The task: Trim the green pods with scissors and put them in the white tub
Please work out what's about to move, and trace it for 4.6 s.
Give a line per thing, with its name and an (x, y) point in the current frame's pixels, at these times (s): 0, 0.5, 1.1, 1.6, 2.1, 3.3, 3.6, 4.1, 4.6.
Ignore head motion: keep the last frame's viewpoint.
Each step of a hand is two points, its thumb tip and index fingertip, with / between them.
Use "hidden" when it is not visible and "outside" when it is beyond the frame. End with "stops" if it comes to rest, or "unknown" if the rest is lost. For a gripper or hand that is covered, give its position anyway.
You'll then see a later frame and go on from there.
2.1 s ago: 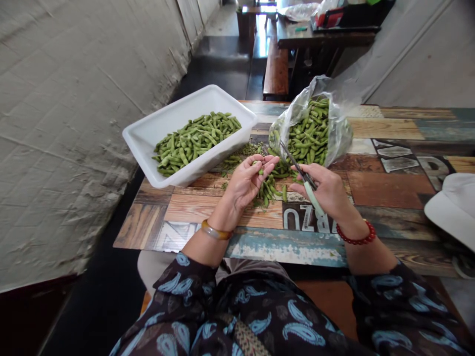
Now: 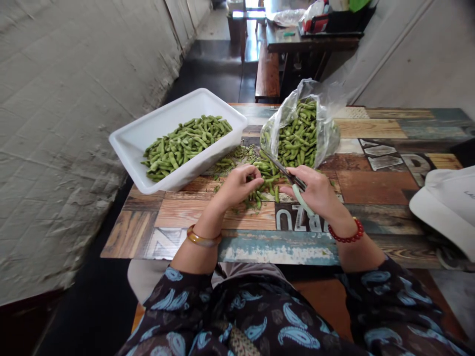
scissors with pale green handles: (289, 179) (288, 178) (281, 177) (283, 182) (284, 179) (281, 180) (281, 179) (300, 172) (295, 174)
left hand: (262, 181)/(258, 185) (261, 169)/(254, 174) (265, 177)/(265, 175) (269, 181)/(263, 185) (259, 166)/(254, 167) (268, 170)/(263, 174) (270, 170)/(267, 175) (273, 174)/(269, 181) (281, 199)/(275, 197)
right hand: (280, 189)/(282, 173) (277, 192)/(280, 173) (278, 193)/(277, 179) (279, 195)/(277, 183) (275, 194)/(277, 176) (274, 194)/(272, 175) (274, 194)/(273, 177) (285, 180)/(288, 165) (284, 181)/(284, 167)

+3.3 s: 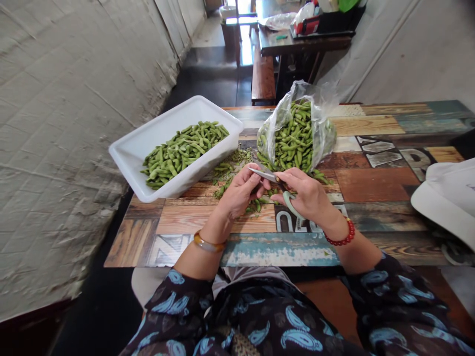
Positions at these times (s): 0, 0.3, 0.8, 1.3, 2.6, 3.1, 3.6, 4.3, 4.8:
scissors with pale green handles: (278, 182) (279, 181) (298, 173) (292, 175) (280, 183) (288, 179) (280, 182) (280, 183) (290, 179)
green pod: (276, 196) (276, 196) (276, 196) (274, 193) (254, 179) (245, 177) (250, 176) (251, 178) hidden
left hand: (264, 174)/(261, 177) (266, 174)/(265, 178) (271, 177)/(267, 183) (280, 201)/(274, 199) (269, 180)/(266, 181) (261, 173)/(254, 174) (266, 176)/(263, 173) (265, 175)/(261, 178) (260, 177)/(258, 179)
right hand: (272, 197)/(270, 178) (273, 196)/(271, 180) (283, 182)/(285, 167) (281, 183)/(282, 169) (274, 199)/(272, 182) (276, 192)/(278, 174) (274, 199)/(272, 179) (274, 196)/(272, 182) (278, 190)/(279, 173)

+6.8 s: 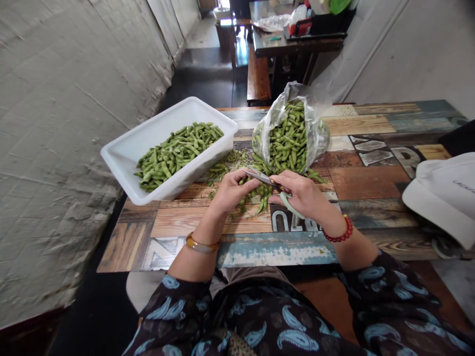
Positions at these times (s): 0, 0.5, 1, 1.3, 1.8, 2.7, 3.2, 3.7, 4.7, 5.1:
scissors with pale green handles: (275, 185) (282, 178) (278, 181) (279, 182) (281, 180) (279, 185) (280, 181) stops
handful of green pods: hidden (240, 183) (245, 185) (246, 186) (221, 177) (230, 176) (235, 176) (240, 180) (237, 185) (240, 186)
green pod: (246, 180) (235, 173) (242, 174) (242, 175) (225, 167) hidden hidden hidden hidden hidden
green pod: hidden hidden hidden hidden hidden (248, 175) (243, 175) (247, 176) (234, 173) (242, 174)
left hand: (262, 182)/(262, 179) (251, 170)/(245, 171) (255, 173)/(247, 173) (257, 174)/(249, 174) (224, 158)/(223, 166) (253, 179)/(249, 178) (253, 176)/(247, 176) (260, 178)/(258, 176) (250, 171)/(244, 171) (255, 174)/(248, 173)
right hand: (270, 199)/(267, 184) (270, 192)/(273, 175) (267, 197)/(269, 177) (266, 196)/(269, 179) (270, 192)/(271, 176) (268, 195)/(268, 179) stops

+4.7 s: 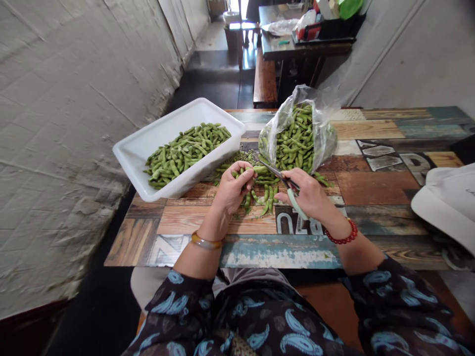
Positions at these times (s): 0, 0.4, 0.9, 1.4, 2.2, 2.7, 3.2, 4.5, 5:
scissors with pale green handles: (286, 181) (283, 182) (283, 186) (288, 181) (290, 180) (283, 183) (281, 184) (280, 183) (276, 185)
green pod: hidden hidden hidden hidden (257, 178) (254, 176) (254, 178) (237, 171) (244, 176)
left hand: (258, 171)/(250, 171) (262, 174)/(255, 173) (256, 172)/(250, 171) (265, 185)/(265, 185) (267, 180)/(263, 181) (267, 181)/(264, 180) (267, 181)/(260, 180) (254, 167)/(245, 171) (261, 169)/(254, 175)
right hand: (274, 196)/(278, 178) (272, 199)/(275, 181) (273, 198)/(274, 183) (276, 193)/(278, 176) (277, 193)/(279, 176) (277, 200)/(275, 180) (277, 199)/(273, 181) (272, 200)/(273, 181) (269, 201)/(268, 182)

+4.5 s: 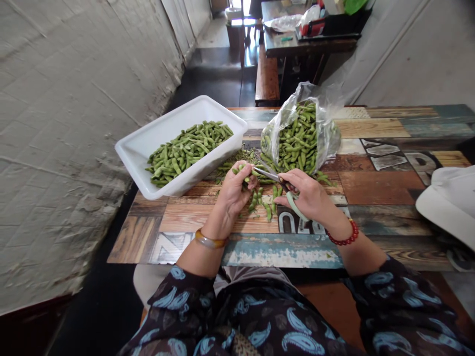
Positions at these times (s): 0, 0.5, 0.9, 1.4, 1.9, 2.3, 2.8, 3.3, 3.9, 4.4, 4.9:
scissors with pale green handles: (282, 182) (278, 184) (278, 184) (290, 177) (296, 181) (293, 183) (285, 192) (274, 204) (281, 204) (296, 190) (289, 194)
handful of green pods: (244, 183) (251, 187) (251, 186) (206, 156) hidden hidden hidden hidden hidden hidden hidden
green pod: hidden hidden hidden hidden hidden (255, 195) (253, 200) (252, 207) (256, 205) (258, 199) (265, 191)
left hand: (256, 165)/(247, 170) (263, 168)/(256, 174) (262, 168)/(253, 173) (216, 140)/(207, 143) (225, 155)/(227, 156) (258, 200)/(255, 202) (261, 200)/(255, 194) (264, 207)/(261, 204) (272, 205)/(270, 204) (263, 197)/(256, 197) (273, 191)/(271, 188)
right hand: (274, 199)/(275, 179) (271, 200)/(270, 181) (272, 197)/(271, 183) (281, 189)/(282, 173) (281, 191)/(284, 173) (280, 192)/(282, 175) (275, 206)/(275, 188) (274, 223)/(267, 203) (280, 217)/(274, 204) (286, 206)/(285, 186) (285, 211)/(279, 190)

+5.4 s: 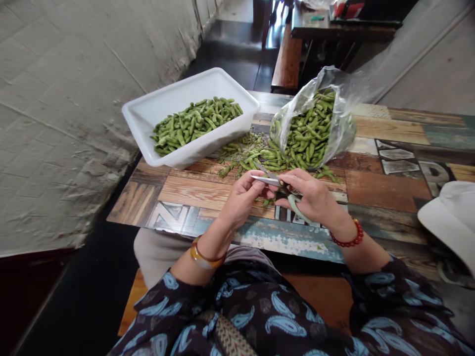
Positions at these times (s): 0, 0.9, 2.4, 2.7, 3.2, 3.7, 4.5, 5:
scissors with pale green handles: (283, 187) (299, 176) (285, 181) (285, 181) (292, 180) (290, 177) (295, 178) (297, 178)
left hand: (268, 181)/(266, 179) (260, 175)/(261, 173) (275, 176)/(272, 175) (275, 177)/(271, 175) (270, 170)/(261, 171) (270, 171)/(260, 171) (266, 173)/(261, 176) (269, 194)/(264, 194)
right hand: (277, 203)/(273, 180) (285, 187)/(288, 170) (277, 198)/(275, 177) (278, 196)/(276, 178) (281, 192)/(281, 174) (278, 196)/(280, 174) (285, 187)/(286, 172) (285, 187)/(286, 172)

